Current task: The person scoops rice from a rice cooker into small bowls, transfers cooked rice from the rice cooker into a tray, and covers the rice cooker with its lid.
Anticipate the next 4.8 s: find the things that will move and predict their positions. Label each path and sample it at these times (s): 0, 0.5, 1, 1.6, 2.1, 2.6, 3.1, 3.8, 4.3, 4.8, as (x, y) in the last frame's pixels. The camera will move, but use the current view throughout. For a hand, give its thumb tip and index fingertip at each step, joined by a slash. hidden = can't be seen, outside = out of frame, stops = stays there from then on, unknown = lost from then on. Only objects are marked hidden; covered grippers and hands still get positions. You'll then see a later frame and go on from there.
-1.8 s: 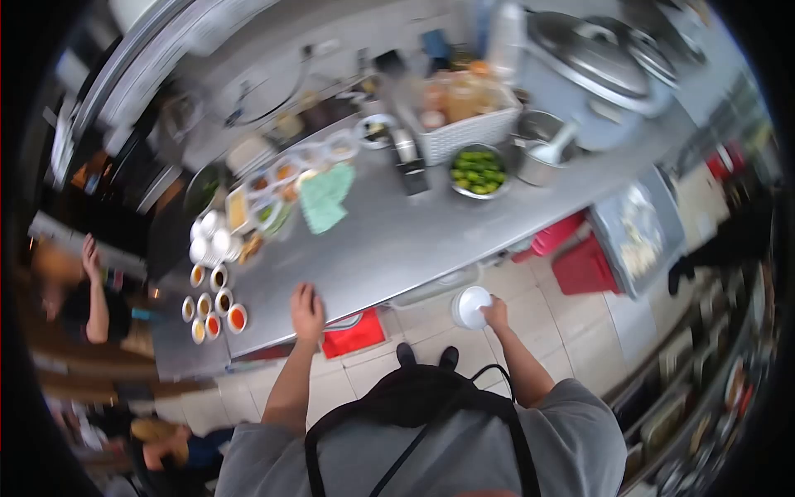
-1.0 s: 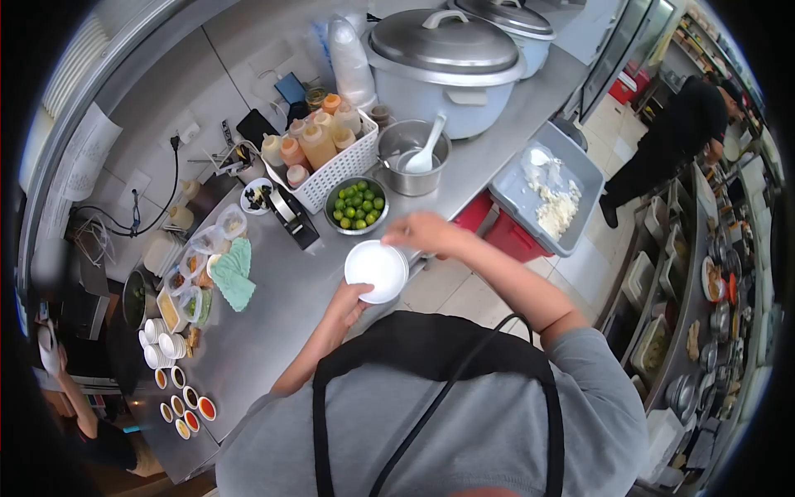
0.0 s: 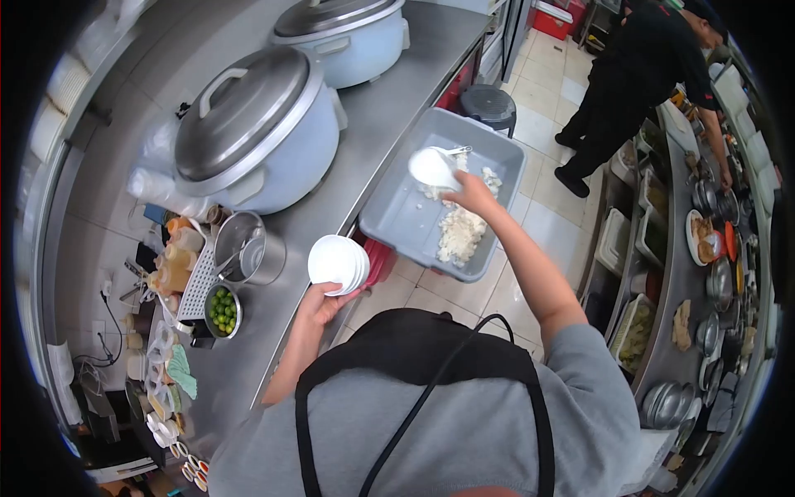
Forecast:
small white bowl: (335, 263) (348, 193) (360, 166) (375, 114) (374, 105) stops
small white bowl: (342, 266) (352, 195) (363, 168) (376, 116) hidden hidden hidden hidden hidden hidden
small white bowl: (347, 267) (356, 196) (365, 169) (376, 117) hidden hidden hidden hidden hidden hidden
white rice paddle: (436, 170) hidden hidden (466, 89) outside outside (213, 66) (311, 6) (293, 17) (312, 21)
steel rice cooker lid: (335, 12) (335, 12) (335, 12) (335, 12) (333, 14) outside (235, 83) stops
gray plastic tray: (443, 195) (449, 197) (459, 181) (471, 118) stops
left hand: (339, 286)/(344, 270) (350, 213)/(354, 201) (358, 183)/(362, 175) (374, 126)/(373, 125) (352, 121)/(357, 130) (306, 176)/(313, 178) (316, 169)/(323, 172) (357, 54)/(347, 49) (352, 43)/(328, 31) (349, 44)/(328, 32)
right hand: (447, 197)/(452, 182) (487, 255)/(499, 243) (492, 231)/(502, 227) (471, 94)/(467, 79) outside outside (230, 44)/(225, 46) (313, 1)/outside (299, 25)/(298, 27) (323, 28)/(321, 31)

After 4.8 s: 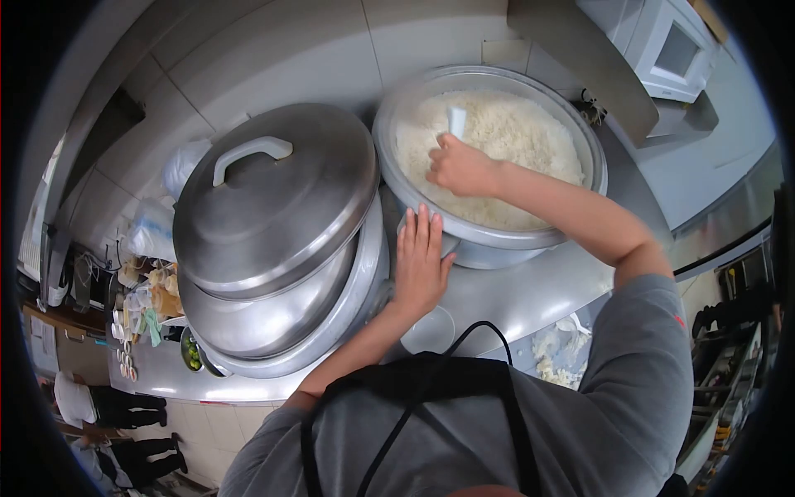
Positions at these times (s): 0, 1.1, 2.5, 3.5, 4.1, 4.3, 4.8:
white rice paddle: (455, 128) (478, 122) (475, 55) (450, 122) (490, 60) (495, 71) (496, 117)
left hand: (451, 256)/(434, 215) (448, 254)/(435, 215) (450, 253)/(436, 215) (448, 255)/(452, 225) stops
right hand: (448, 173)/(444, 175) (466, 161)/(468, 164) (455, 74)/(458, 76) (442, 161)/(441, 164) (469, 80)/(472, 83) (473, 94)/(474, 96) (487, 163)/(485, 166)

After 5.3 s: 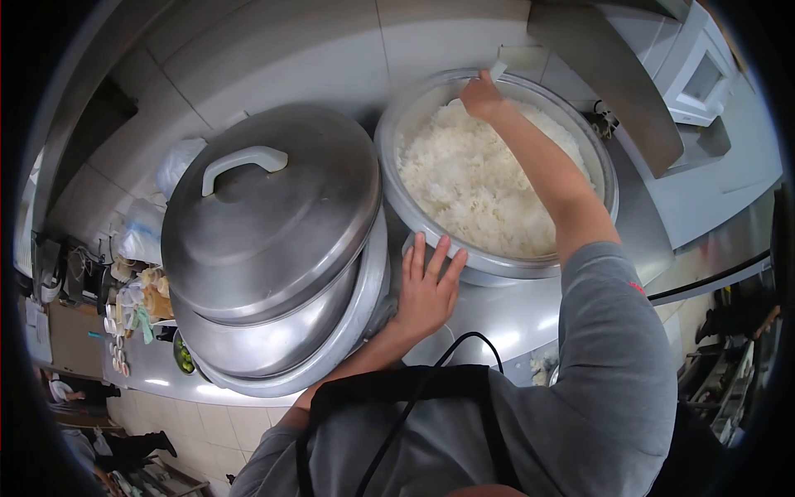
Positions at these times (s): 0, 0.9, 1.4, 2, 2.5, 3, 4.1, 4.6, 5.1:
small white bowl: (431, 347) (431, 347) (431, 347) (435, 332) (433, 328) (444, 336) (476, 205) (460, 186) (459, 188)
white rice paddle: (496, 75) (486, 156) (538, 204) (507, 187) (535, 167) (562, 189) (551, 161) (511, 134) (562, 191)
left hand: (452, 281)/(460, 253) (445, 300)/(457, 267) (431, 335)/(431, 319) (416, 307)/(422, 298) (421, 302)/(427, 294) (414, 329)/(417, 308) (472, 170)/(457, 164) (413, 165)/(449, 148) unknown
right hand: (471, 97)/(472, 100) (476, 214)/(468, 215) (552, 204)/(553, 186) (519, 181)/(524, 166) (522, 202)/(517, 198) (527, 211)/(529, 211) (573, 174)/(574, 178) (553, 134)/(542, 133) (526, 220)/(530, 218)

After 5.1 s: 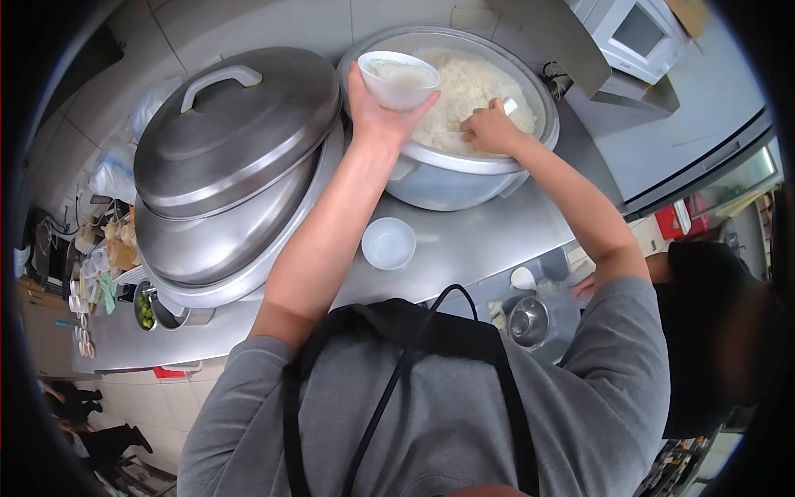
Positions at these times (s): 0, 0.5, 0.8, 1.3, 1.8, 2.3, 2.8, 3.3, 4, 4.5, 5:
small white bowl: (408, 83) (407, 78) (406, 84) (424, 86) (424, 85) (425, 90) (398, 85) (360, 83) (128, 355) (128, 325) (123, 318)
white rice paddle: (503, 111) (471, 140) (490, 110) (459, 30) (496, 46) (469, 60) (455, 47) (357, 66) (452, 76) (459, 78) (451, 61)
right hand: (471, 136)/(475, 136) (479, 145)/(480, 149) (507, 106)/(510, 112) (493, 55)/(490, 51) (522, 69)/(496, 49) (496, 73)/(471, 51) (473, 85)/(461, 54) (427, 85)/(376, 63) (467, 101)/(471, 85) (473, 106)/(481, 86) (465, 92)/(475, 70)

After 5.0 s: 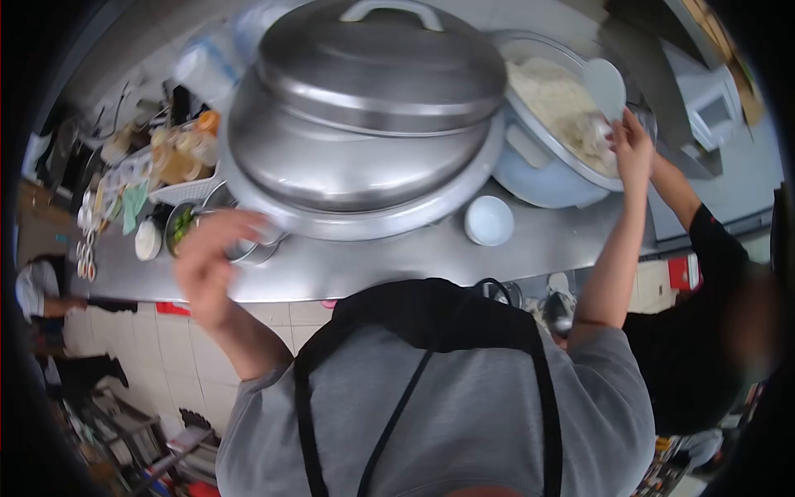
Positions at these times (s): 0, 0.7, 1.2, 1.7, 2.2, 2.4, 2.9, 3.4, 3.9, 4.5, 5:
small white bowl: (489, 221) (488, 223) (518, 225) (590, 91) (580, 105) (575, 94) (573, 76) (571, 68) (563, 71) (569, 72) (583, 87)
white rice paddle: (606, 93) (636, 109) (612, 127) (576, 148) (602, 104) (597, 79) (606, 109) (588, 148) (592, 123) (604, 55) (619, 76)
left hand: (231, 267)/(254, 231) (481, 198)/(485, 191) (503, 205)/(509, 193) (558, 59)/(585, 77) (580, 79)/(567, 80) (558, 72)/(573, 75) (551, 56)/(563, 58) (545, 48)/(562, 48) (540, 49)/(549, 52) (546, 51)/(563, 49) (563, 65)/(578, 69)
right hand: (613, 122)/(618, 107) (614, 108)/(611, 109) (592, 147)/(593, 150) (580, 158)/(576, 159) (617, 115)/(615, 116) (617, 95)/(607, 83) (581, 126)/(583, 127) (580, 156)/(577, 151) (609, 129)/(607, 132) (623, 87)/(616, 66) (632, 99)/(622, 81)

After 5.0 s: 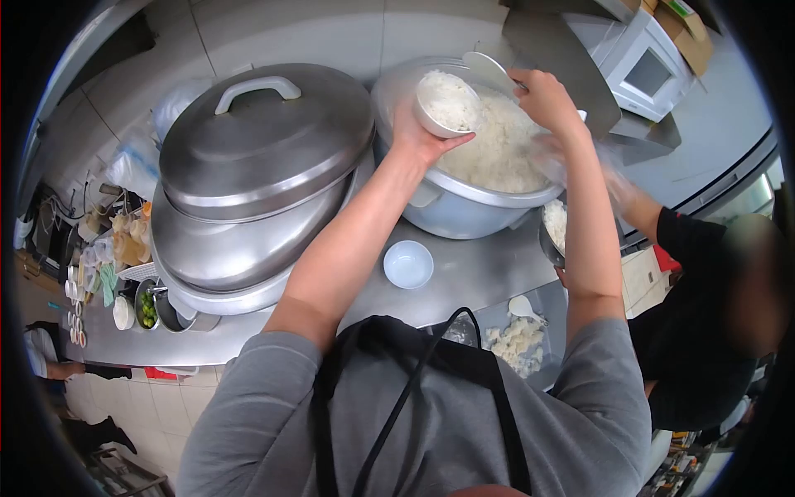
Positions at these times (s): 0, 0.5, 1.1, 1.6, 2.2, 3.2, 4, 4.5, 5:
small white bowl: (446, 104) (430, 93) (122, 192) (85, 323) (134, 335) (137, 329) stops
small white bowl: (407, 265) (407, 265) (407, 265) (407, 265) (407, 265) (411, 265) (410, 285) (394, 178) (422, 114)
white rice paddle: (496, 75) (443, 84) (124, 165) (76, 198) (496, 17) (485, 123) (459, 156) (457, 159) (495, 125)
left hand: (417, 89)/(445, 85) (394, 76)/(430, 66) (103, 230)/(117, 175) (85, 342)/(80, 308) (133, 351)/(137, 344) (415, 289)/(416, 264) (402, 276)/(410, 255) (378, 160)/(397, 151) (428, 86)/(407, 86)
right hand: (517, 95)/(503, 79) (491, 103)/(462, 81) (167, 179)/(140, 162) (100, 204)/(88, 186) (509, 42)/(515, 30) (456, 150)/(452, 150) (457, 163)/(454, 157) (456, 165)/(452, 163) (512, 127)/(506, 128)

